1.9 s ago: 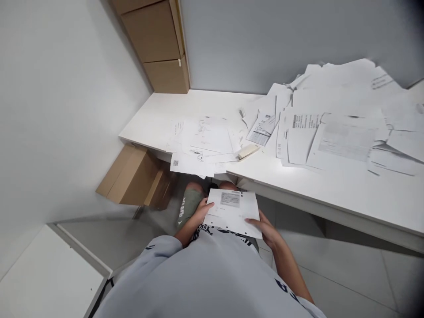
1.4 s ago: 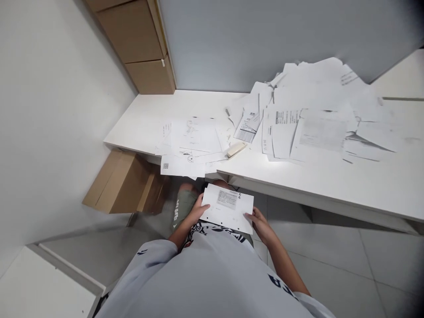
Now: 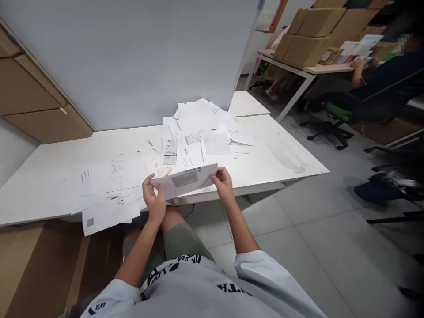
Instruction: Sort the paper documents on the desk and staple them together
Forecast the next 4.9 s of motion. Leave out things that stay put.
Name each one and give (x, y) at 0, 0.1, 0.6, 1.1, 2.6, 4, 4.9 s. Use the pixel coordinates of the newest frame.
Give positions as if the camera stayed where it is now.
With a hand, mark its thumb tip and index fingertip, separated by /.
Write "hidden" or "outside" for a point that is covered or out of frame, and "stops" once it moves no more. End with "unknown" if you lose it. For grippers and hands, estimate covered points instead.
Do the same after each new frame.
paper set with gray text block: (185, 182) (186, 187) (163, 216) (174, 196) (214, 146) stops
cream stapler: (164, 172) (164, 172) (164, 172) (166, 179) (162, 182) stops
left hand: (161, 184)/(155, 176) (162, 184)/(158, 177) (142, 204)/(139, 198) (175, 166)/(178, 161) (111, 295)/(112, 287) (121, 286)/(125, 275) (123, 284)/(128, 273)
right hand: (210, 176)/(212, 174) (209, 178)/(212, 178) (179, 213)/(179, 208) (187, 195)/(188, 194) (184, 156)/(190, 146) (137, 187)/(139, 183) (149, 209)/(140, 204)

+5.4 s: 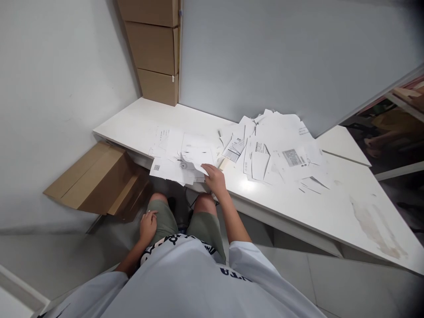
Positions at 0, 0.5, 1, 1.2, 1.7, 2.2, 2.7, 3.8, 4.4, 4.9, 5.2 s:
paper set with sparse print: (195, 164) (212, 191) (261, 190) (242, 165) (203, 182) (212, 192) (229, 184) (255, 174) (252, 180) (217, 188) (224, 180)
left hand: (153, 216)/(158, 213) (194, 179)/(196, 170) (192, 175)/(192, 178) (194, 191)/(196, 192) (184, 195)/(182, 191) (194, 183)/(196, 178) (209, 180)/(211, 176) (235, 169)/(232, 166) (224, 175)/(221, 176) (194, 186)/(194, 182) (199, 176)/(198, 166)
right hand: (208, 176)/(199, 167) (216, 202)/(214, 193) (262, 215)/(261, 209) (230, 197)/(229, 181) (206, 205)/(198, 189) (226, 210)/(234, 199) (247, 201)/(236, 188) (269, 185)/(266, 182) (266, 189)/(261, 186) (234, 201)/(237, 191) (238, 190)/(241, 182)

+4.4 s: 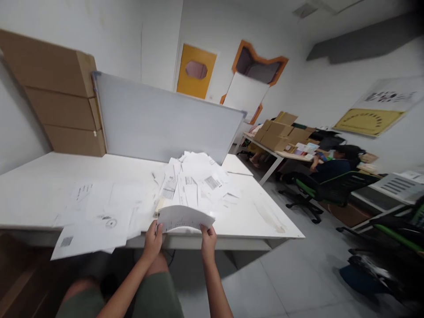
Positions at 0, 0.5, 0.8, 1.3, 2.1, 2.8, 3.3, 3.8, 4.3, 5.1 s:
paper set with sparse print: (185, 219) (159, 242) (163, 229) (163, 225) (176, 221) (205, 221) (222, 220) stops
blank white paper set: hidden hidden hidden hidden hidden (130, 199) (130, 199) (128, 200) (125, 200) (106, 214)
left hand: (162, 222)/(162, 224) (132, 249)/(133, 244) (137, 233)/(136, 220) (176, 200)/(179, 191) (178, 198)/(181, 193) outside outside outside (98, 314)/(107, 308) outside/(106, 312)
right hand: (202, 222)/(200, 220) (179, 248)/(183, 234) (181, 233)/(185, 222) (179, 226)/(177, 220) (191, 230)/(187, 222) unknown

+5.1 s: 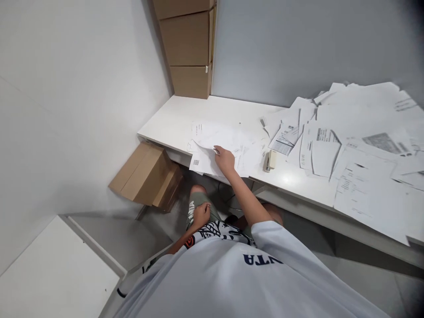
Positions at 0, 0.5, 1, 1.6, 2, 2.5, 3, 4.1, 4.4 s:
blank white paper set: (216, 145) (217, 137) (218, 138) (244, 137) (240, 144) (237, 146) (344, 145) (337, 176) (336, 192)
left hand: (207, 205)/(211, 204) (195, 202)/(201, 201) (199, 200)/(202, 200) (202, 202)/(204, 201) (202, 203)/(205, 202) (220, 142)/(220, 137) (211, 134)/(213, 129) (314, 169)/(306, 152) (326, 178)/(319, 165)
right hand: (218, 153)/(214, 145) (198, 146)/(202, 139) (209, 145)/(203, 141) (268, 144)/(266, 142) (257, 154)/(251, 147) (236, 147)/(229, 149) (348, 176)/(332, 167) (372, 188)/(370, 186) (375, 203)/(377, 204)

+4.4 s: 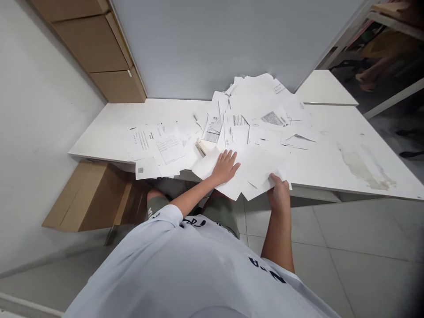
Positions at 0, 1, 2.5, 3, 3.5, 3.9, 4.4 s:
blank white paper set: (248, 171) (260, 145) (255, 151) (254, 152) (254, 150) (248, 166) (221, 184)
left hand: (240, 163)/(236, 152) (230, 136)/(225, 125) (232, 146)/(229, 147) (232, 145)/(228, 149) (227, 147)/(225, 149) (226, 164)/(224, 159) (203, 188)/(202, 186)
right hand: (269, 174)/(272, 173) (273, 162)/(277, 158) (267, 166)/(267, 161) (266, 166)/(265, 161) (266, 166)/(266, 161) (270, 168)/(276, 161) (244, 186)/(246, 174)

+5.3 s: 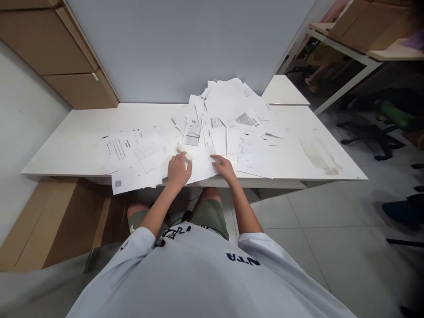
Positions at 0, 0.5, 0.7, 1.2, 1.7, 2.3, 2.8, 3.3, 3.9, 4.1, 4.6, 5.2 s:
blank white paper set: (198, 165) (199, 165) (199, 166) (199, 165) (198, 166) (198, 166) (242, 146) (238, 151) stops
sheet printed with a table: (148, 156) (148, 156) (148, 156) (148, 156) (148, 156) (148, 156) (148, 156) (148, 156) (160, 165) (163, 160) (162, 161) (159, 160)
left hand: (189, 162)/(186, 155) (199, 159)/(197, 146) (201, 159)/(198, 147) (203, 162)/(197, 149) (202, 162)/(197, 150) (198, 153)/(192, 139) (166, 197)/(159, 189) (152, 220)/(150, 215) (150, 216)/(152, 214) stops
right hand: (213, 163)/(209, 156) (211, 163)/(208, 157) (211, 163)/(208, 158) (211, 163)/(208, 158) (211, 163)/(208, 158) (212, 162)/(208, 157) (264, 148)/(267, 143) (203, 155)/(208, 153) (169, 174)/(167, 175) (163, 181)/(162, 172) (168, 176)/(163, 172) (169, 175)/(164, 172)

